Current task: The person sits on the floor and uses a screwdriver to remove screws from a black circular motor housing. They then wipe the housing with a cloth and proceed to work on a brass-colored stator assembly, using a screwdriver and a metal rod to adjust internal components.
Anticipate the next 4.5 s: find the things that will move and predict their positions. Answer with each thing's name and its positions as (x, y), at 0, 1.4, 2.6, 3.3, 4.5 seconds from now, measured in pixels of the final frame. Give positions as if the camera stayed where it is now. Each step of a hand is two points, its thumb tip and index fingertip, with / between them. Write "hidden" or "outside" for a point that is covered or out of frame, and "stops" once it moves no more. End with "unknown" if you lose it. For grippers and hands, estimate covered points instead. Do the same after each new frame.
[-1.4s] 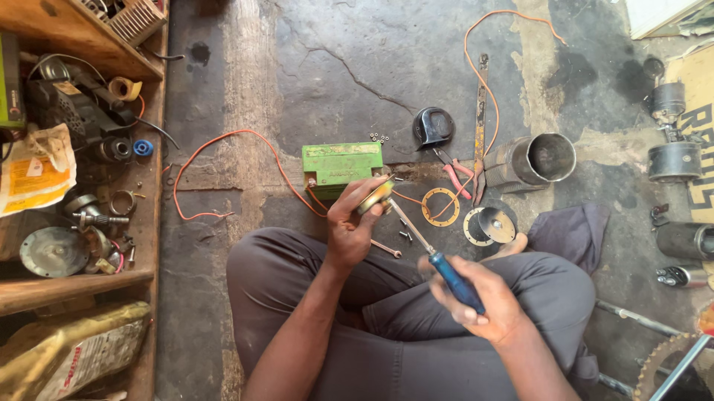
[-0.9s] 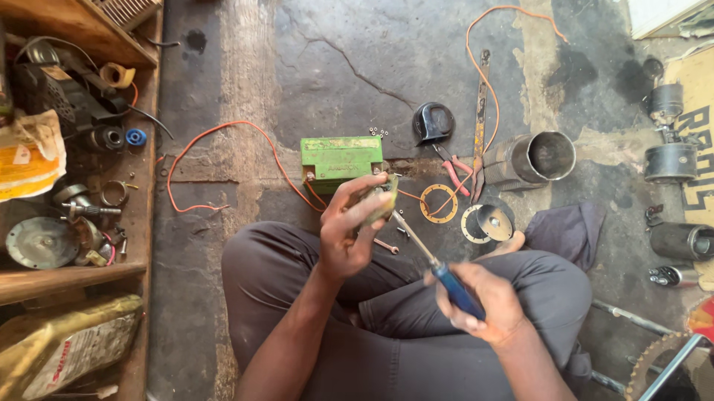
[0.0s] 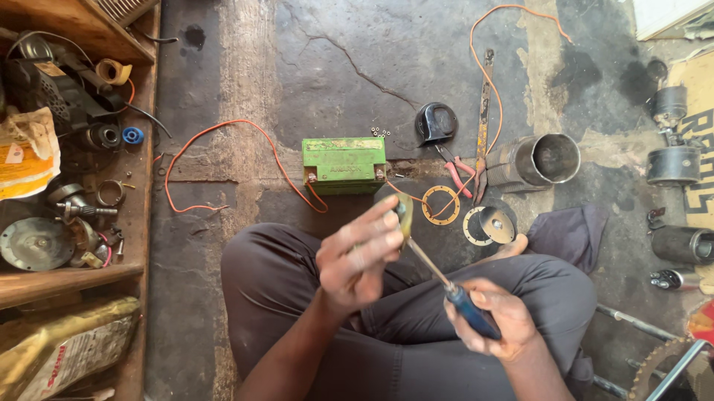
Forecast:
brass-colored round housing with bracket: (399, 217) (403, 225) (395, 211) (407, 237) (413, 222)
blue-handled screwdriver: (455, 293) (454, 280) (462, 286) (499, 242) (469, 182)
left hand: (388, 235)/(397, 231) (405, 255)/(429, 251) (392, 229)/(395, 214) (411, 302)/(435, 266) (424, 254)/(405, 200)
right hand: (482, 295)/(456, 317) (441, 291)/(451, 268) (463, 294)/(481, 275) (480, 255)/(485, 238) (454, 185)/(450, 163)

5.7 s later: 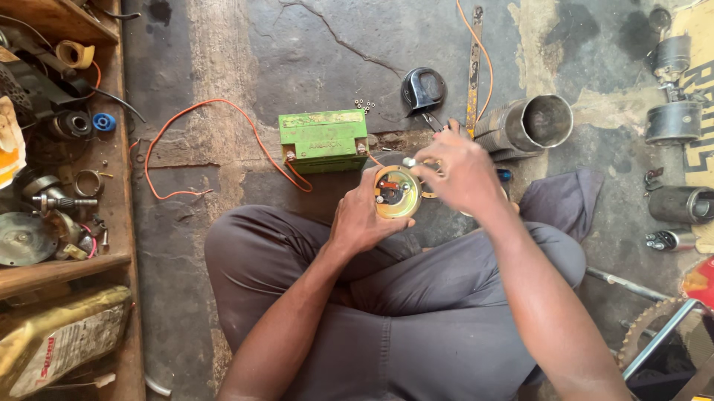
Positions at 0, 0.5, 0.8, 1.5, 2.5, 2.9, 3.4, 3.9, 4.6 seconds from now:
brass-colored round housing with bracket: (394, 193) (385, 183) (379, 182) (391, 189) (388, 186) (381, 181) (377, 178) (387, 184) (399, 193)
small silver contact strip: (411, 163) (421, 179) hidden hidden (418, 203) stops
small reddish-brown contact plate: (388, 185) (379, 177) (373, 175) (384, 182) (422, 165) (423, 168) (426, 173) hidden hidden
left hand: (411, 222)/(383, 169) (405, 210)/(369, 159) (404, 208)/(366, 159) (409, 217)/(377, 161) (410, 214)/(376, 166) (407, 206)/(370, 162) (403, 205)/(364, 161) (408, 215)/(372, 154) (419, 229)/(388, 149)
right hand: (413, 169)/(419, 157) (430, 184)/(429, 180) (421, 202)/(429, 191) (391, 189)/(393, 175) (428, 171)/(427, 170) (429, 172)/(418, 151) (430, 172)/(426, 163) (416, 192)/(415, 182) (416, 169)/(405, 153)

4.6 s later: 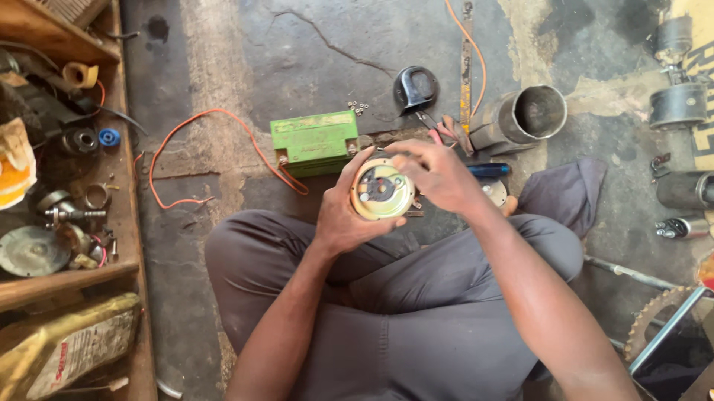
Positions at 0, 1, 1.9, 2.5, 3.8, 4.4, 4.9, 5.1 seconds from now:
brass-colored round housing with bracket: (382, 189) (317, 192) (337, 146) (335, 150) (335, 159) (348, 167) (356, 174) (364, 176)
worn yellow hacksaw blade: (466, 74) (466, 74) (466, 74) (465, 64) (550, 129) (505, 178) (451, 214) (434, 223)
flat brown strip: (464, 141) hidden (427, 183) (422, 198) (422, 198) (422, 198) hidden hidden
left hand: (403, 224)/(369, 146) (274, 177)/(321, 159) (289, 124)/(346, 114) (287, 130)/(345, 120) (289, 137)/(343, 127) (299, 140)/(361, 134) (317, 145)/(369, 136) (334, 151)/(376, 146)
right hand: (399, 165)/(388, 150) (430, 120)/(438, 112) (420, 148)/(430, 140) (464, 86)/(472, 67) (551, 127)/(525, 116) (455, 172)/(449, 147) (406, 188)/(405, 179) (391, 196)/(396, 178)

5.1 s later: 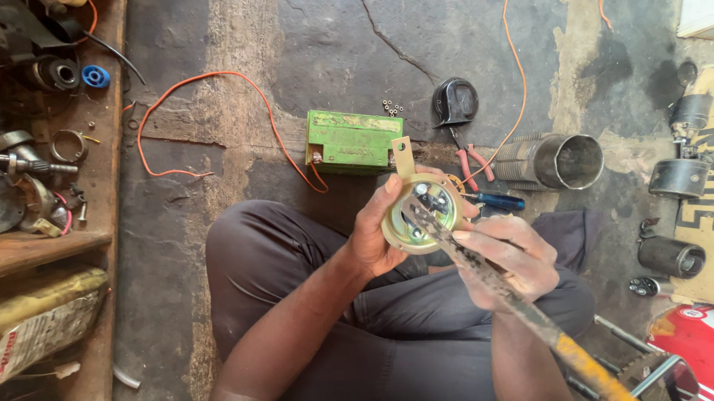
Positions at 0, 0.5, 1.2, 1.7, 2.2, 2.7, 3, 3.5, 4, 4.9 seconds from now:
brass-colored round housing with bracket: (422, 213) (422, 212) (423, 214) (416, 221) (416, 224) stops
worn yellow hacksaw blade: (524, 310) (566, 287) (525, 308) (490, 323) (475, 327) (515, 314) (511, 310) (508, 311) (507, 308) (501, 305)
left hand: (394, 176)/(440, 180) (399, 173)/(446, 185) (396, 175)/(435, 181) (379, 172)/(437, 186) (380, 176)/(435, 185) (390, 179)/(439, 194) (390, 177)/(440, 196) (392, 177)/(438, 192) (392, 177)/(441, 193) (397, 182)/(444, 193)
right hand: (453, 248)/(466, 230) (506, 250)/(503, 218) (451, 227)/(460, 210) (437, 252)/(442, 245) (430, 244)/(435, 235) (441, 249)/(444, 240) (444, 240)/(443, 237) (442, 249)/(443, 239) stops

